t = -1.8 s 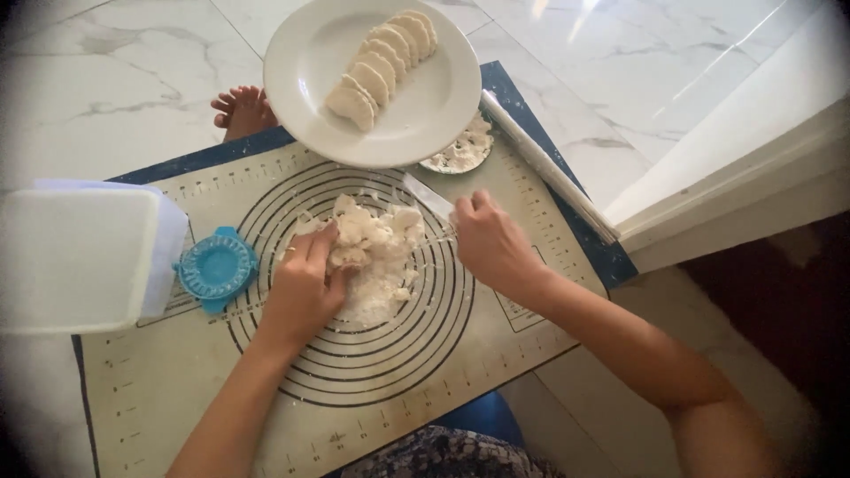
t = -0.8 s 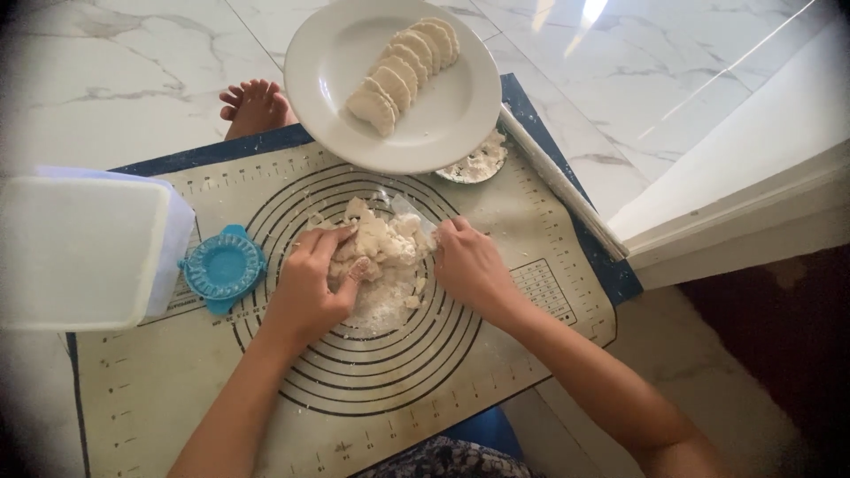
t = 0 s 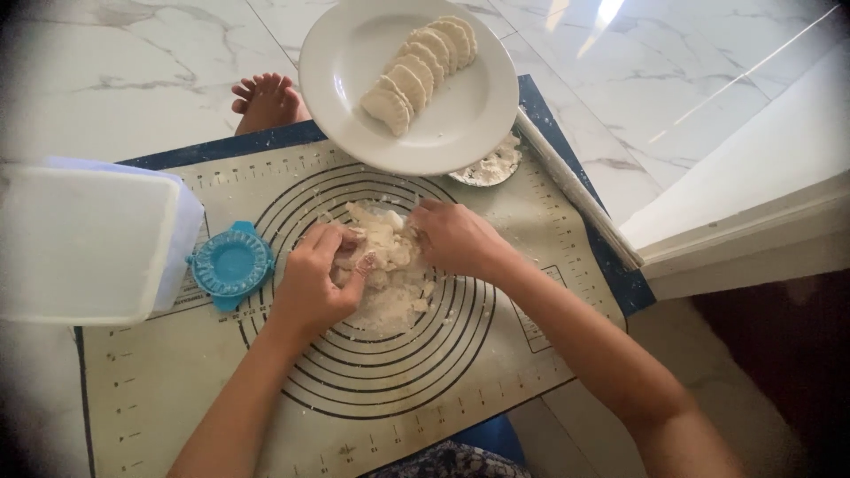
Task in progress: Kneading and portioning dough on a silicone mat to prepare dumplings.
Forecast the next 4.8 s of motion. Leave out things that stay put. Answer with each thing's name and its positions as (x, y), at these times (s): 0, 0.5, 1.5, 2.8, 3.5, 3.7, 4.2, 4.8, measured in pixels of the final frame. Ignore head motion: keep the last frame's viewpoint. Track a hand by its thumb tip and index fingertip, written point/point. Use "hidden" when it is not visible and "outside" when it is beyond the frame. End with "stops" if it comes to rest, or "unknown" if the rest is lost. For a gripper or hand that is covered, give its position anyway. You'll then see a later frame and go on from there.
lump of white dough: (382, 247) (386, 251) (386, 259) (381, 276) (369, 277) (369, 277) (356, 271) (360, 226)
translucent white plastic spatula: (409, 223) (408, 226) (407, 261) (433, 289) (467, 255) (492, 271) stops
left hand: (371, 264)/(359, 242) (405, 286)/(370, 216) (392, 279)/(383, 233) (395, 298)/(368, 218) (347, 300)/(335, 223) (339, 276)/(322, 215) (317, 252)/(317, 226) (283, 235)/(286, 202)
right hand: (421, 231)/(422, 232) (422, 233)/(423, 238) (433, 317)/(426, 272) (473, 318)/(455, 290) (496, 266)/(488, 259) (432, 281)/(430, 247) (332, 295)/(331, 252) (348, 232)/(345, 216)

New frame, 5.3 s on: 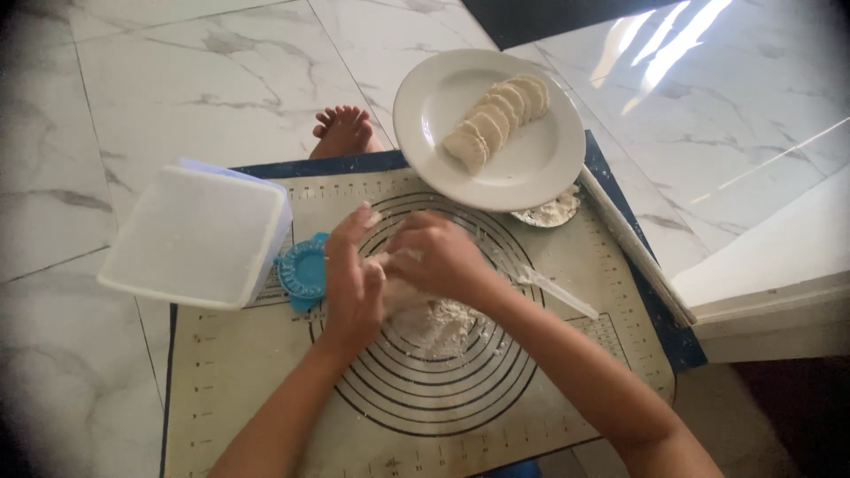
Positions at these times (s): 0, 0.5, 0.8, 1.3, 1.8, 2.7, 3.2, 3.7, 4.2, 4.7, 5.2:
lump of white dough: (401, 276) (378, 292) (382, 249) (403, 232) (415, 233) (459, 279) (449, 277) (448, 276) (447, 278) (450, 289) (437, 288)
left hand: (374, 270)/(379, 219) (307, 245)/(337, 209) (324, 260)/(339, 210) (344, 258)/(349, 213) (337, 244)/(344, 209) (464, 320)/(451, 251) (433, 295)/(422, 258) (428, 290)/(417, 264) (430, 293)/(418, 267) (433, 303)/(420, 291) (444, 312)/(413, 229)
right hand: (389, 269)/(388, 256) (363, 305)/(354, 267) (381, 257)/(372, 225) (397, 240)/(399, 212) (393, 242)/(405, 224) (490, 276)/(473, 237) (528, 225)/(535, 200) (529, 228)/(524, 225) (540, 217)/(536, 212) (526, 250)/(511, 243) (453, 268)/(436, 241)

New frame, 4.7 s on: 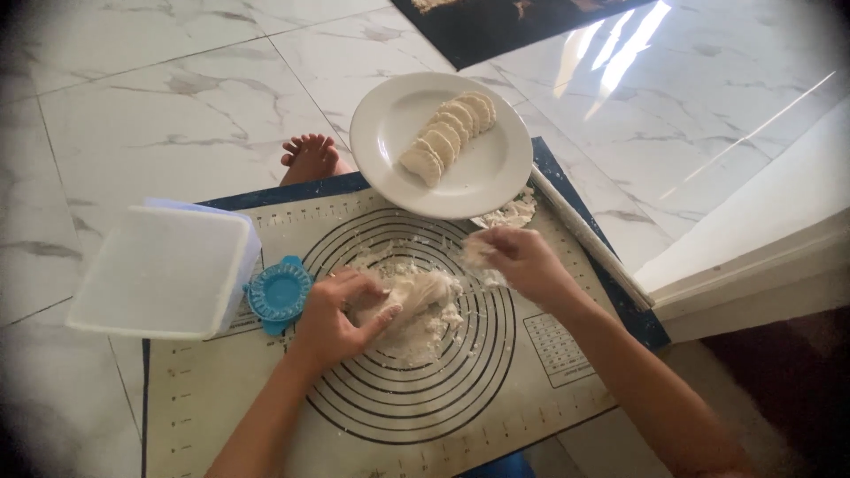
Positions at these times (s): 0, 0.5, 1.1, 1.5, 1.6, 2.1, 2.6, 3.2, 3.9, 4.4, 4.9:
lump of white dough: (406, 295) (387, 294) (385, 279) (381, 272) (382, 272) (396, 273) (397, 277) (385, 283) (395, 270) (379, 287) (363, 297)
left hand: (395, 310)/(383, 300) (405, 318)/(369, 240) (384, 301)/(375, 272) (378, 292)/(370, 264) (377, 290)/(368, 264) (407, 301)/(376, 253) (420, 305)/(384, 238) (386, 301)/(361, 241) (381, 324)/(376, 233) (355, 260)/(357, 238) (350, 269)/(319, 228)
right hand: (484, 251)/(471, 246) (405, 274)/(388, 250) (405, 294)/(394, 259) (405, 283)/(392, 253) (404, 278)/(391, 252) (443, 321)/(429, 245) (403, 339)/(391, 229) (397, 294)/(379, 250) (412, 270)/(392, 230) (380, 318)/(371, 267) (345, 326)/(349, 271)

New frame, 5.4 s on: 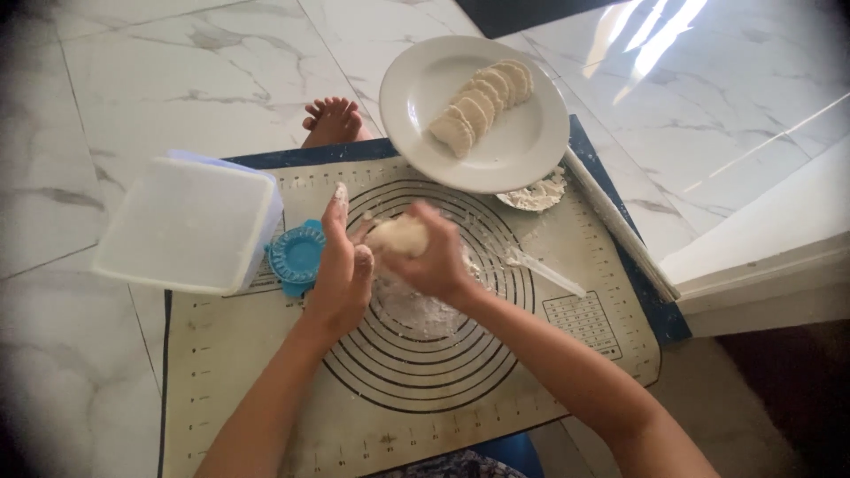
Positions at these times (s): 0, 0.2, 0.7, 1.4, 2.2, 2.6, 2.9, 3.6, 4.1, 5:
lump of white dough: (401, 238) (418, 220) (400, 242) (425, 271) (384, 245) (357, 238) (359, 243) (344, 244) (334, 245) (334, 240)
translucent white plastic spatula: (541, 268) (541, 268) (541, 268) (498, 240) (511, 268) (478, 268) (445, 260) (429, 258) (404, 230) (425, 231)
left hand: (362, 243)/(338, 186) (366, 244)/(348, 190) (377, 254)/(354, 188) (453, 309)/(414, 229) (383, 222)/(386, 237) (335, 220)/(356, 225) (336, 222)/(354, 226) (302, 221)/(333, 216) (283, 221)/(320, 216) (315, 235)/(315, 219)
right hand: (373, 251)/(396, 223) (393, 231)/(412, 212) (384, 267)/(394, 243) (501, 259)/(502, 240) (520, 272)/(516, 279) (485, 274)/(481, 285) (454, 266)/(449, 278) (447, 259)/(437, 264) (412, 221)/(411, 219) (440, 234)/(433, 231)

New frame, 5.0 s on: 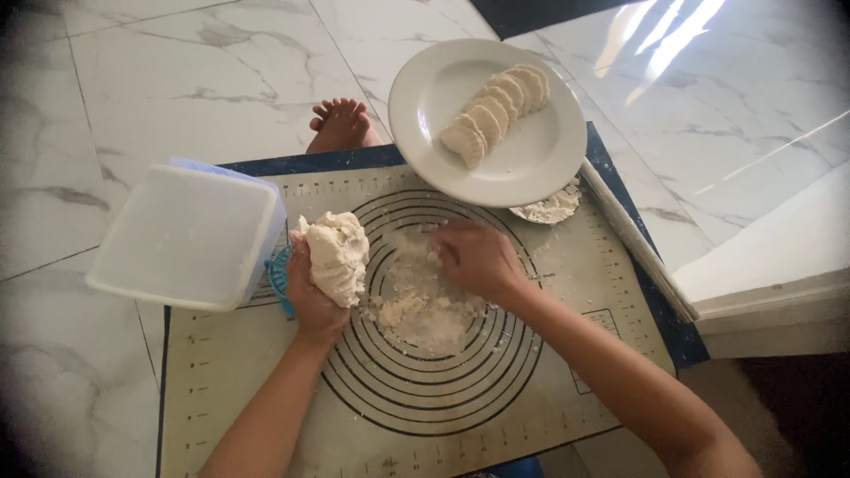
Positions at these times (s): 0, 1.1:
translucent white plastic spatula: (428, 247) (512, 260)
left hand: (316, 251)/(316, 235) (286, 247)/(312, 241)
right hand: (444, 250)/(436, 246) (520, 259)/(524, 268)

